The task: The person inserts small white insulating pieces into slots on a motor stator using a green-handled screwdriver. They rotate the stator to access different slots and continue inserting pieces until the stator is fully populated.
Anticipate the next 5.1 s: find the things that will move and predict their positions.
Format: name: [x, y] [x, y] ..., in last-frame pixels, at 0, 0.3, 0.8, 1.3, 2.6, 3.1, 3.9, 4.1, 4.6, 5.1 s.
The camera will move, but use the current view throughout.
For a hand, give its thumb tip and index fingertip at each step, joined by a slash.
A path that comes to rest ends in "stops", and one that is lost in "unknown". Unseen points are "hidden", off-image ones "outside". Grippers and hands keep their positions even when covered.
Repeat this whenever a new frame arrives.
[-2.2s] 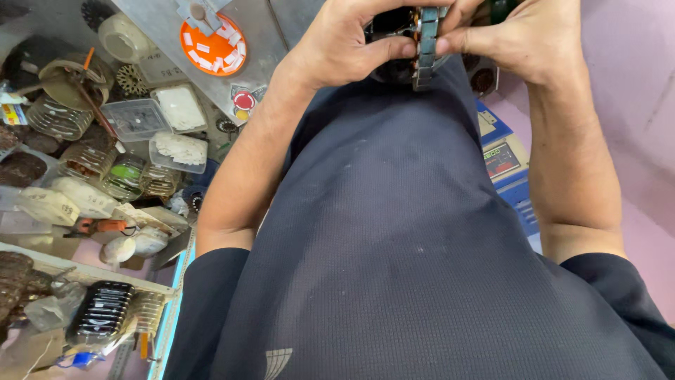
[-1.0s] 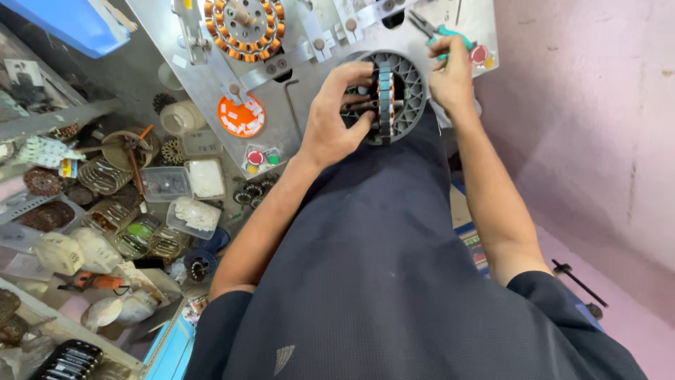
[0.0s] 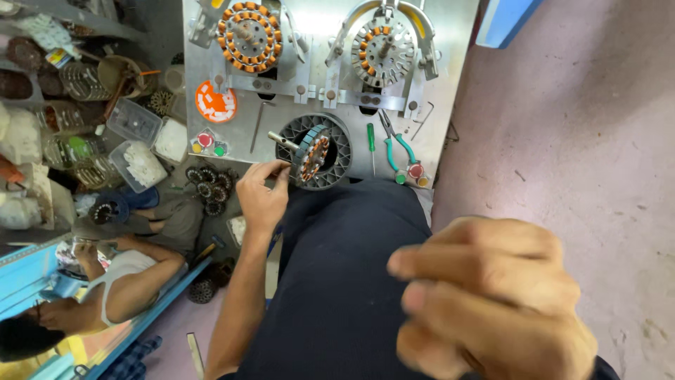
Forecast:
teal-edged stator with shaft: [311, 154] [311, 154] [311, 154] [311, 154] [311, 154] [314, 134] [292, 117] stops
grey ribbed plastic spool: [314, 153] [314, 153] [314, 153] [314, 153] [314, 153] [287, 134] [307, 117] stops
left hand: [289, 167]/[288, 161] [273, 173]/[269, 168] [232, 153]/[233, 149] [217, 144]/[219, 140] [232, 147]/[231, 141] [163, 106]/[164, 99] outside outside [135, 39]/[113, 3] [153, 85]/[160, 53]
right hand: [422, 296]/[454, 293] [339, 152]/[357, 151] [315, 143]/[333, 155] [297, 124]/[310, 126] [358, 130]/[370, 136] [280, 140]/[294, 111] [269, 130]/[277, 122] [215, 103]/[221, 92] outside [170, 87]/[153, 80]

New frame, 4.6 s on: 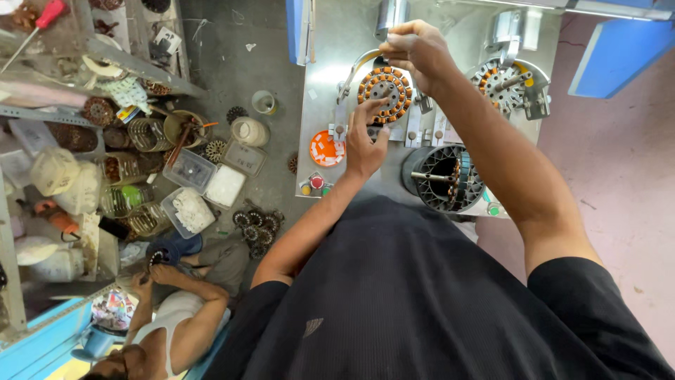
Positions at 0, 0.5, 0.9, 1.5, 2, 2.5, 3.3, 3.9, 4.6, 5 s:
silver hex key: hidden hidden hidden hidden hidden hidden [531, 162] [428, 191] [410, 155] [419, 153]
left hand: [384, 128]/[379, 100] [435, 169]/[443, 142] [464, 187]/[464, 180] [448, 195]/[454, 192] [414, 191]/[425, 170] [403, 192]/[400, 186] [404, 191]/[401, 189] [418, 172]/[425, 174] [413, 136]/[415, 134] [414, 133]/[414, 125]
right hand: [388, 42]/[391, 34] [469, 171]/[456, 165] [484, 138]/[476, 138] [474, 179]/[466, 175] [524, 188]/[529, 184] [531, 164]/[549, 158] [530, 166]/[537, 162] [437, 219]/[437, 215] [410, 162]/[411, 158] [423, 153]/[412, 159]

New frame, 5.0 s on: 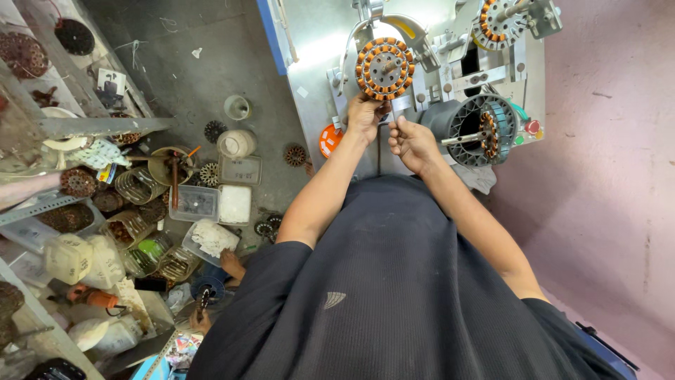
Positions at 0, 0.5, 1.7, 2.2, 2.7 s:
copper-wound steel stator with shaft: [385, 69] [385, 69] [391, 52] [432, 75] [432, 114]
silver hex key: [394, 116] [393, 116] [400, 134] [447, 160] hidden
left hand: [384, 95]/[381, 86] [381, 96]/[376, 88] [398, 40]/[391, 34] [366, 41]/[391, 43] [372, 99]/[391, 95]
right hand: [399, 114]/[390, 124] [398, 111]/[393, 125] [397, 155]/[401, 140] [460, 155]/[467, 131] [458, 139]/[465, 133]

